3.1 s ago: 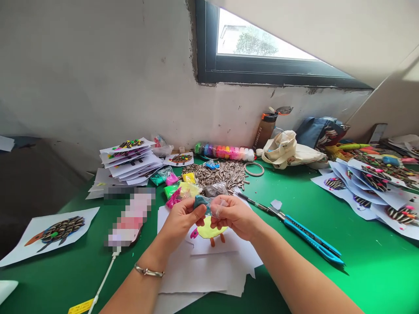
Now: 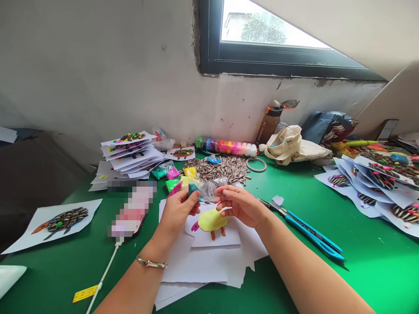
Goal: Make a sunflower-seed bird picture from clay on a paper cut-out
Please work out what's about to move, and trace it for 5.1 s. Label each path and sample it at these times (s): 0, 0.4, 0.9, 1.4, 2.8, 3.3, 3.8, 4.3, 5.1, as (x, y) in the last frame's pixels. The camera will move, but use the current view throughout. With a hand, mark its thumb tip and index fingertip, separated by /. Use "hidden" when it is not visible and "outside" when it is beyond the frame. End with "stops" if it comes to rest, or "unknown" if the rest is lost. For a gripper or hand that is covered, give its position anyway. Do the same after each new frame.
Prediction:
clear bag of teal clay: (198, 190) (183, 186) (177, 186) (174, 188) (163, 198) stops
small teal clay ball: (217, 194) (217, 196) hidden hidden hidden hidden hidden (209, 202) hidden
left hand: (202, 191)/(198, 201) (187, 184)/(186, 195) (177, 186)/(165, 178) (177, 189)/(171, 180) (198, 190)/(200, 197) (199, 190)/(201, 197) (199, 190)/(202, 197) (201, 190)/(204, 199) (200, 192)/(210, 196)
right hand: (223, 191)/(217, 192) (221, 193)/(219, 198) (218, 193)/(217, 197) (217, 195)/(215, 196) (216, 196)/(219, 201) (219, 192)/(220, 199) (215, 197)/(217, 206) (213, 201)/(215, 210) (202, 218)/(195, 199)

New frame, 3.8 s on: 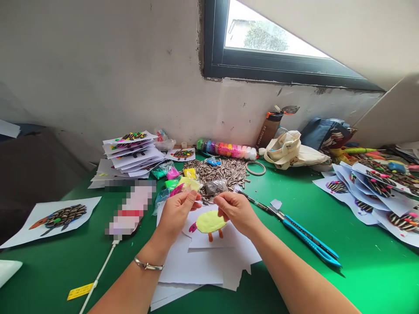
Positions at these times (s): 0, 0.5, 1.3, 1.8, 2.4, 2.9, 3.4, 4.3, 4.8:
small teal clay ball: hidden (208, 203) hidden hidden hidden hidden hidden (197, 199) hidden
left hand: (198, 190)/(201, 198) (200, 191)/(203, 200) (199, 192)/(209, 197) (182, 186)/(206, 188) (178, 183)/(205, 184) (175, 183)/(202, 185) (174, 182)/(201, 184) (182, 185)/(205, 186) (183, 184)/(190, 191)
right hand: (214, 198)/(215, 207) (211, 202)/(213, 211) (200, 219)/(194, 199) (185, 243)/(189, 201) (191, 230)/(196, 193) (188, 238)/(190, 200) (184, 239)/(187, 201) (203, 207)/(197, 207) (194, 220)/(190, 224)

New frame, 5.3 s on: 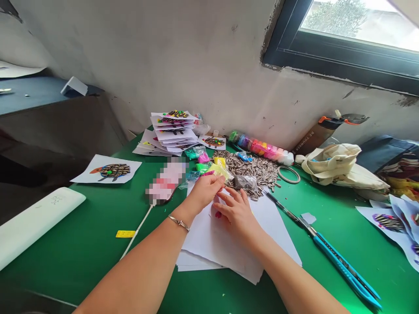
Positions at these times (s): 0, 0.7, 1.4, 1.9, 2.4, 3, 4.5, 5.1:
left hand: (227, 176)/(224, 190) (227, 179)/(224, 191) (227, 179)/(223, 192) (227, 179)/(224, 191) (229, 179)/(223, 190) (232, 181)/(225, 191) (231, 185)/(229, 186) (229, 183)/(229, 186)
right hand: (223, 212)/(213, 213) (218, 207)/(213, 210) (224, 212)/(213, 211) (224, 213)/(213, 213) (260, 210)/(250, 205) (262, 213)/(249, 207) (251, 188)/(243, 190) (242, 196)/(241, 198)

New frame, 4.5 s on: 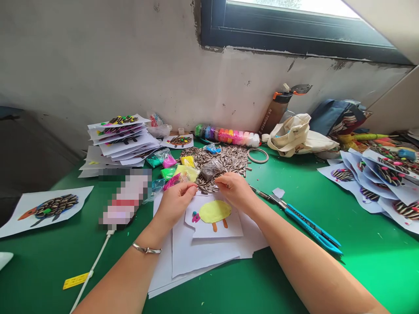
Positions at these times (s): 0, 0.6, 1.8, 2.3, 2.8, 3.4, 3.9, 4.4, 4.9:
striped sunflower seed: hidden hidden hidden hidden (201, 190) (199, 193) (203, 190) (207, 205) (204, 207)
left hand: (197, 187)/(198, 187) (194, 186)/(197, 188) (196, 184)/(199, 187) (205, 188)/(207, 191) (206, 191)/(205, 199) (205, 192)/(202, 201) (200, 190)/(199, 195) stops
right hand: (220, 183)/(214, 187) (214, 193)/(214, 195) (212, 183)/(214, 187) (203, 193)/(205, 197) (201, 193)/(209, 197) (202, 195)/(203, 195) (210, 193)/(210, 193) (212, 204)/(209, 206) (210, 205)/(209, 212)

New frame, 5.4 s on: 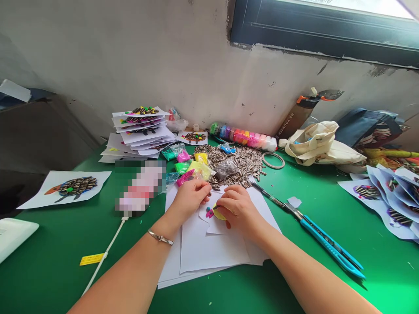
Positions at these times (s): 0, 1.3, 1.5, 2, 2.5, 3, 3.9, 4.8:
striped sunflower seed: hidden hidden hidden (219, 190) (223, 191) (218, 207) (213, 210) (214, 210)
left hand: (214, 186)/(213, 193) (215, 188)/(213, 197) (215, 188)/(213, 196) (223, 192)/(223, 187) (217, 187)/(219, 186) (208, 187)/(211, 189) (208, 188)/(209, 198) (208, 189)/(209, 199)
right hand: (221, 205)/(217, 212) (220, 203)/(218, 210) (222, 202)/(217, 205) (220, 200)/(215, 201) (228, 197)/(222, 195) (225, 207)/(218, 211) (220, 209)/(215, 216) (218, 210)/(218, 217)

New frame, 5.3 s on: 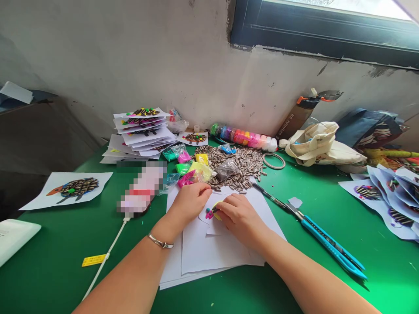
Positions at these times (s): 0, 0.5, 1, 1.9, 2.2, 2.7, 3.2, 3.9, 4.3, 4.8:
striped sunflower seed: hidden hidden hidden (240, 190) (241, 189) (234, 192) (231, 198) (226, 209) (216, 214) (216, 213)
left hand: (210, 190)/(212, 199) (210, 190)/(212, 198) (210, 190)/(212, 197) (209, 190)/(212, 194) (209, 191)/(213, 194) (212, 197)/(215, 197) (215, 208)/(215, 209) (217, 205)/(214, 208) (213, 208)/(209, 212) (211, 211)/(208, 212)
right hand: (220, 210)/(218, 215) (226, 208)/(229, 220) (223, 207)/(226, 217) (247, 192)/(241, 194) (247, 191)/(246, 196) (241, 194)/(235, 197) (230, 214)/(226, 221) (233, 212)/(223, 213) (223, 214)/(217, 219) (222, 213)/(218, 219)

